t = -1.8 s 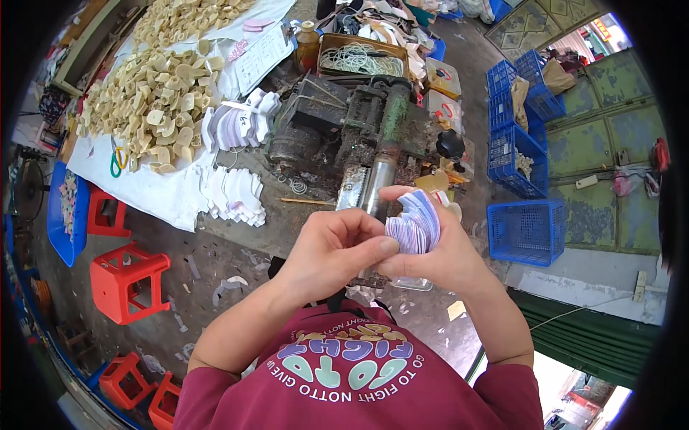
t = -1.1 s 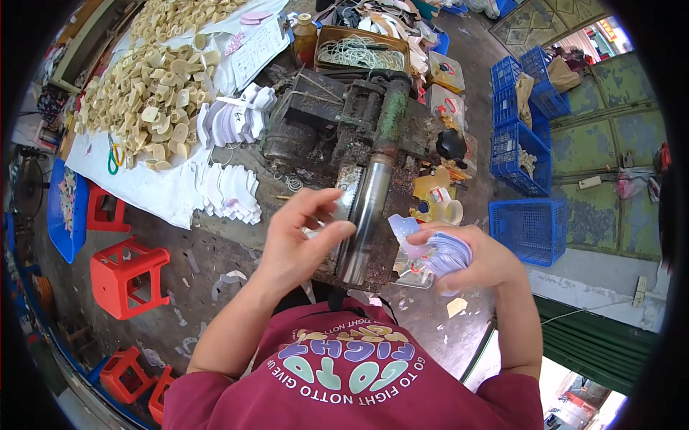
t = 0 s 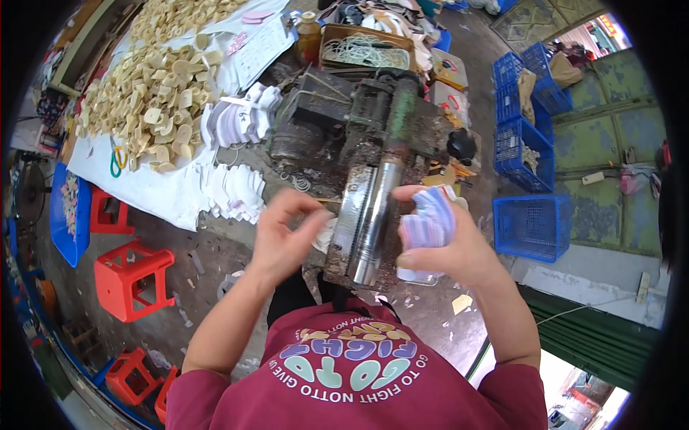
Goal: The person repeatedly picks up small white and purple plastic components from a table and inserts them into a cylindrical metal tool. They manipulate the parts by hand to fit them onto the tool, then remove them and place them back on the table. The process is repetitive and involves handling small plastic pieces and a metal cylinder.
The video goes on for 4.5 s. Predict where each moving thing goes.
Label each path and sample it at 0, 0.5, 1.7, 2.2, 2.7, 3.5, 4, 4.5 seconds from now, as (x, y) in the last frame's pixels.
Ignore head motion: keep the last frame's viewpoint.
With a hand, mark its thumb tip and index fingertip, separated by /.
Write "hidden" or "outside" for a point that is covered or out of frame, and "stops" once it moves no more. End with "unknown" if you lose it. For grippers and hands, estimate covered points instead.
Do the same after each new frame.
stack of white and purple curved pieces: (427, 221) (439, 232) (441, 237) (423, 226) (468, 256) (446, 235) (444, 243) (441, 249)
pink curved piece: hidden (403, 254) (231, 175) hidden hidden hidden hidden hidden
pink curved piece: hidden hidden hidden hidden (382, 234) (304, 198) hidden hidden
left hand: (315, 224)/(315, 210) (382, 248)/(388, 250) (244, 188)/(241, 186) (389, 252)/(386, 247) (372, 226)/(377, 228) (274, 187)/(272, 188) (229, 217)/(234, 200) (236, 220)/(235, 205)
right hand: (405, 265)/(403, 198) (417, 265)/(414, 201) (436, 265)/(416, 227) (391, 273)/(393, 203) (453, 281)/(433, 218) (437, 262)/(417, 220) (434, 277)/(417, 236) (432, 275)/(414, 234)

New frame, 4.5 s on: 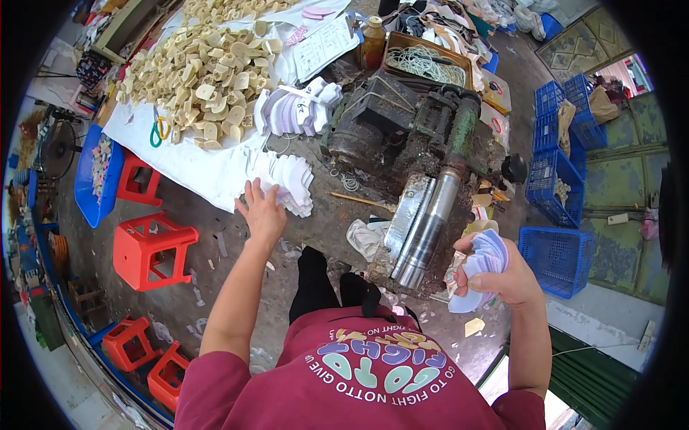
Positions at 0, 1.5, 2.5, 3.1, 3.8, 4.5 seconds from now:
stack of white and purple curved pieces: (483, 263) (493, 278) (496, 251) (483, 248) (502, 265) (497, 254)
left hand: (277, 209)/(279, 194) (434, 245)/(434, 234) (283, 196)/(283, 188) (457, 263)/(458, 263) (410, 231)/(412, 210) (273, 167)/(270, 166)
right hand: (473, 287)/(460, 247) (481, 311)/(461, 257) (498, 275)/(477, 219) (452, 298)/(449, 217) (488, 299)/(469, 250) (497, 268)/(475, 229)

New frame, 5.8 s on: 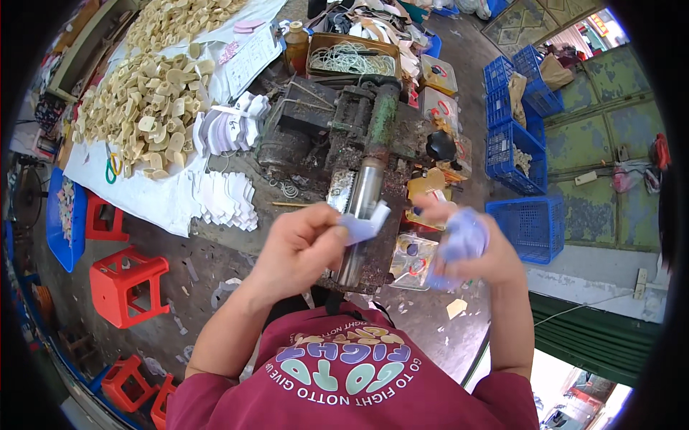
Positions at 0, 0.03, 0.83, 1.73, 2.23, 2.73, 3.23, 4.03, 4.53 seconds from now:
stack of white and purple curved pieces: (461, 242) (453, 255) (435, 236) (389, 207) (353, 268) (381, 249) (373, 240) (427, 238) (444, 220)
purple curved piece: (364, 226) (369, 229) (286, 204) hidden hidden hidden hidden hidden hidden
purple curved piece: hidden hidden hidden hidden hidden hidden hidden (389, 230) (250, 190)
left hand: (345, 230)/(349, 239) (353, 235)/(357, 240) (254, 198)/(254, 199) (393, 273)/(372, 195) (334, 293)/(356, 242) (346, 269)/(355, 228) (363, 267)/(357, 271) (324, 225)/(322, 206) (228, 188)/(227, 185)
right hand: (440, 263)/(422, 213) (438, 276)/(415, 226) (431, 254)/(415, 224) (407, 172)/(379, 165) (369, 274)/(350, 183) (381, 293)/(349, 247) (367, 297)/(349, 224) (428, 266)/(413, 241) (440, 245)/(422, 196)

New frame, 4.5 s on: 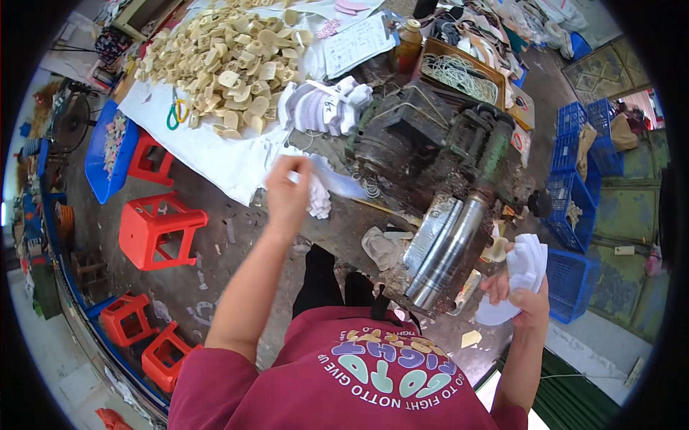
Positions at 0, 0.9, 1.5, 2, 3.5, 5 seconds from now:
stack of white and purple curved pieces: (522, 272) (484, 266) (500, 291) (504, 267) (492, 258) (508, 281)
pink curved piece: hidden hidden (468, 257) (421, 243) hidden hidden
left hand: (314, 171)/(313, 169) (462, 288)/(462, 289) (444, 255)/(447, 238) (406, 230)/(404, 222) (471, 280)/(470, 281) (426, 250)/(432, 226)
right hand: (516, 295)/(507, 241) (451, 323)/(462, 236) (485, 324)/(477, 272) (493, 299)/(487, 253) (464, 309)/(467, 237) (495, 313)/(488, 277)

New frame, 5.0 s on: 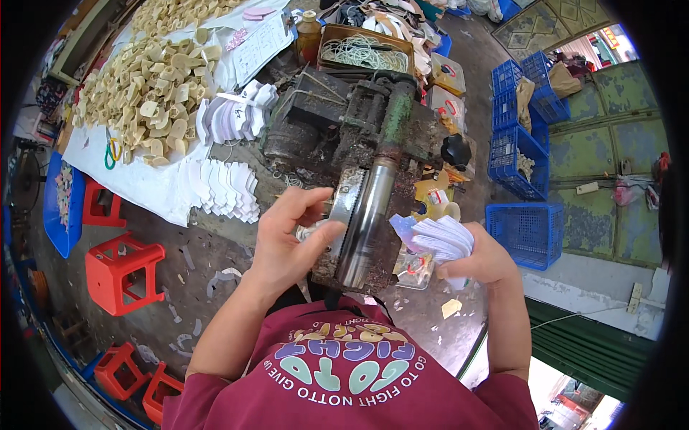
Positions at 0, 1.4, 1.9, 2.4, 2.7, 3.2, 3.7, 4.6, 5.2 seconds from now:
stack of white and purple curved pieces: (445, 241) (400, 218) (454, 253) (419, 237) (442, 229) (419, 220) (398, 230) (422, 231) (440, 231)
pink curved piece: hidden hidden (377, 239) (389, 242) (290, 192) hidden hidden hidden hidden
purple curved piece: hidden hidden hidden hidden hidden hidden hidden (390, 244) (336, 221)
left hand: (339, 227)/(338, 201) (380, 247)/(380, 244) (357, 223)/(357, 223) (335, 223)/(336, 209) (259, 184)/(258, 183) (249, 204)/(247, 195) (377, 254)/(380, 261) (338, 221)/(342, 207) (319, 225)/(320, 213)
right hand: (438, 276)/(422, 241) (372, 279)/(376, 193) (449, 284)/(425, 224) (420, 269)/(402, 238) (432, 256)/(421, 218) (400, 266)/(396, 196) (380, 293)/(373, 204) (421, 261)/(406, 233) (434, 260)/(422, 237)

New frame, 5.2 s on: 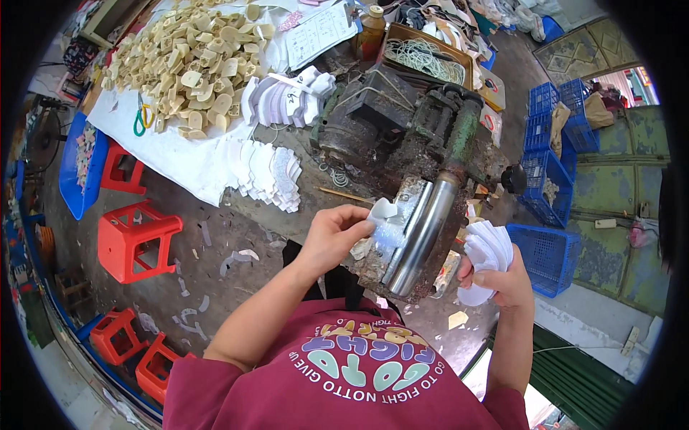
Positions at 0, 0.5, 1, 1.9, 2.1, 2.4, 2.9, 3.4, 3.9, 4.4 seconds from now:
stack of white and purple curved pieces: (487, 254) (482, 257) (479, 236) (468, 239) (509, 259) (503, 269) (485, 267) (501, 244) (477, 223) (522, 224)
purple curved piece: (385, 227) (272, 167) hidden hidden hidden hidden hidden hidden hidden hidden
pink curved piece: hidden hidden hidden (445, 261) (426, 270) (429, 259) (452, 248) (354, 196) hidden hidden
left hand: (369, 228)/(370, 215) (259, 155)/(259, 150) (293, 218)/(296, 209) (436, 247)/(435, 261) (412, 218)/(416, 223) (402, 224)/(406, 229) (394, 227)/(399, 209) (320, 181)/(318, 179) (265, 180)/(263, 161) (401, 207)/(405, 223)
right hand: (478, 280)/(469, 256) (472, 287)/(464, 241) (465, 276)/(458, 208) (455, 281)/(452, 211) (491, 287)/(482, 227) (494, 308)/(473, 250) (480, 298)/(465, 265) (495, 272)/(482, 220) (460, 266)/(453, 206) (496, 244)/(495, 219)

